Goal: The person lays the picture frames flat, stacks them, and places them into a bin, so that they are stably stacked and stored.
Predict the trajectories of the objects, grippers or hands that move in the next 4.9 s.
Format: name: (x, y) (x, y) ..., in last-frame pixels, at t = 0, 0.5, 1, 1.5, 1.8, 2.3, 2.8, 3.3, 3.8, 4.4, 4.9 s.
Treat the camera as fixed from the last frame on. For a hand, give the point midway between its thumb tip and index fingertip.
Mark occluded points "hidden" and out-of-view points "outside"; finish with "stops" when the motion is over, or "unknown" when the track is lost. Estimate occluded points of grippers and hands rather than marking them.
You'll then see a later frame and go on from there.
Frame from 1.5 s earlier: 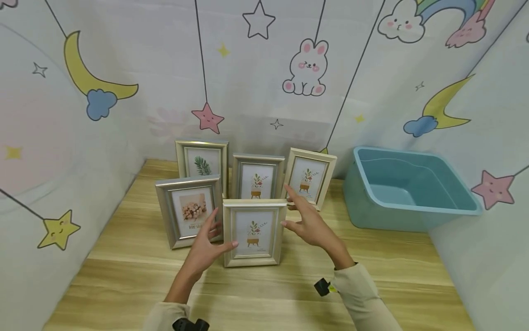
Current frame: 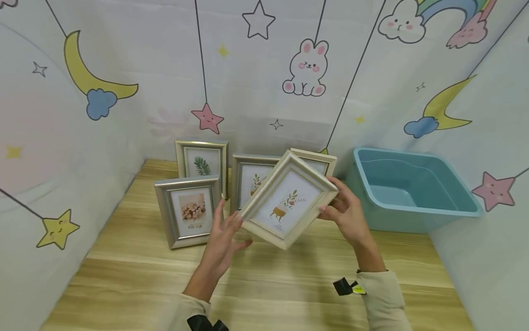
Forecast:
cream picture frame with potted plant print: (288, 200) (281, 194) (275, 195) (277, 201) (280, 203) (285, 212) (288, 218) (294, 226) (301, 223) (298, 216) (296, 210)
left hand: (229, 206) (236, 198) (230, 194) (234, 193) (236, 194) (249, 194) (244, 189) (258, 207) (261, 213) (253, 211) (250, 206)
right hand: (316, 192) (310, 193) (313, 194) (306, 191) (306, 197) (311, 206) (307, 214) (314, 218) (322, 216) (320, 213) (329, 210)

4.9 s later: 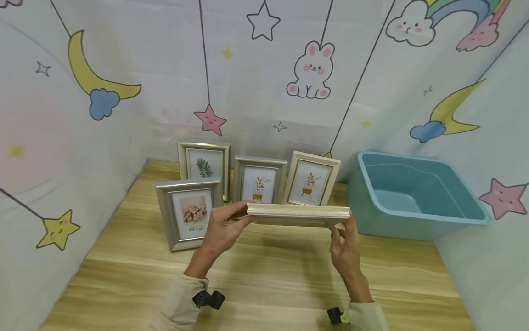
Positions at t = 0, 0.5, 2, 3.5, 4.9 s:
cream picture frame with potted plant print: (298, 214) (289, 213) (281, 249) (277, 256) (275, 257)
left hand: (252, 210) (245, 196) (242, 234) (237, 243) (173, 225)
right hand: (332, 215) (324, 218) (310, 245) (302, 253) (278, 211)

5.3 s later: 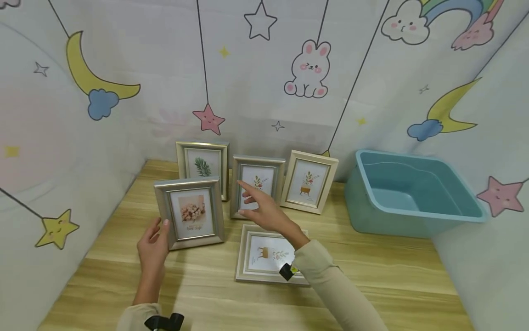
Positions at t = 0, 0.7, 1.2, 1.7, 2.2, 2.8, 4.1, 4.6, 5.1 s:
silver picture frame with pink flower print: (191, 212) (192, 215) (195, 213) (208, 203) (209, 201) (212, 197) (222, 213) (227, 217) (238, 219)
left hand: (159, 218) (162, 222) (165, 222) (156, 219) (172, 216) (171, 211) (182, 209) (187, 212) (197, 212)
right hand: (235, 196) (208, 188) (215, 190) (235, 188) (240, 189) (246, 191) (255, 202) (256, 208) (265, 215)

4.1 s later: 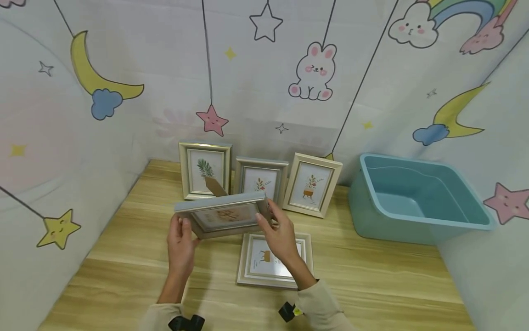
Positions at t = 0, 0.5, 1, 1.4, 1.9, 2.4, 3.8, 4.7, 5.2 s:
silver picture frame with pink flower print: (224, 215) (230, 220) (240, 221) (250, 224) (256, 233) (266, 240) (274, 231) (266, 223) (268, 227)
left hand: (184, 210) (189, 214) (199, 214) (215, 210) (220, 209) (225, 221) (232, 226) (222, 202) (224, 206)
right hand: (258, 205) (258, 211) (268, 218) (275, 225) (280, 237) (291, 233) (308, 228) (301, 224) (303, 226)

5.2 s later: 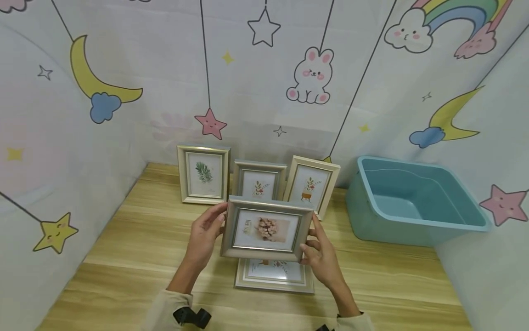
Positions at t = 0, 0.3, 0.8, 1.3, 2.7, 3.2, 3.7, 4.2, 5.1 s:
silver picture frame with pink flower print: (267, 230) (271, 236) (272, 244) (272, 250) (276, 256) stops
left hand: (223, 208) (228, 220) (231, 232) (233, 235) (238, 242) (238, 244) (233, 229) (226, 205) (229, 206)
right hand: (301, 228) (305, 231) (305, 239) (304, 243) (303, 248) (304, 248) (308, 234) (292, 184) (276, 171)

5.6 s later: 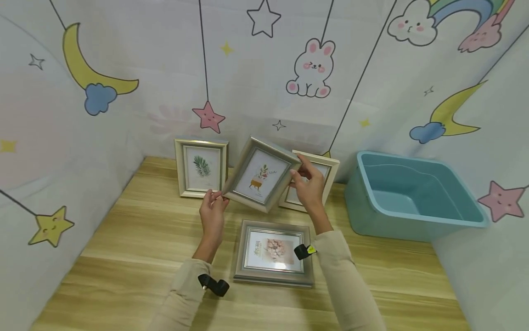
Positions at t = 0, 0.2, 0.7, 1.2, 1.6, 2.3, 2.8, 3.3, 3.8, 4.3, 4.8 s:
silver picture frame with potted plant print: (260, 176) (261, 176) (258, 171) (257, 173) (252, 184) (259, 196) (263, 200) (267, 206) (272, 220) (282, 228) (287, 217)
left hand: (214, 193) (221, 191) (215, 183) (213, 181) (212, 186) (215, 191) (218, 193) (230, 193) (234, 195) (241, 211) (243, 211)
right hand: (288, 162) (291, 165) (293, 168) (292, 176) (289, 190) (291, 197) (291, 202) (290, 211) (296, 222) (306, 224) (309, 220)

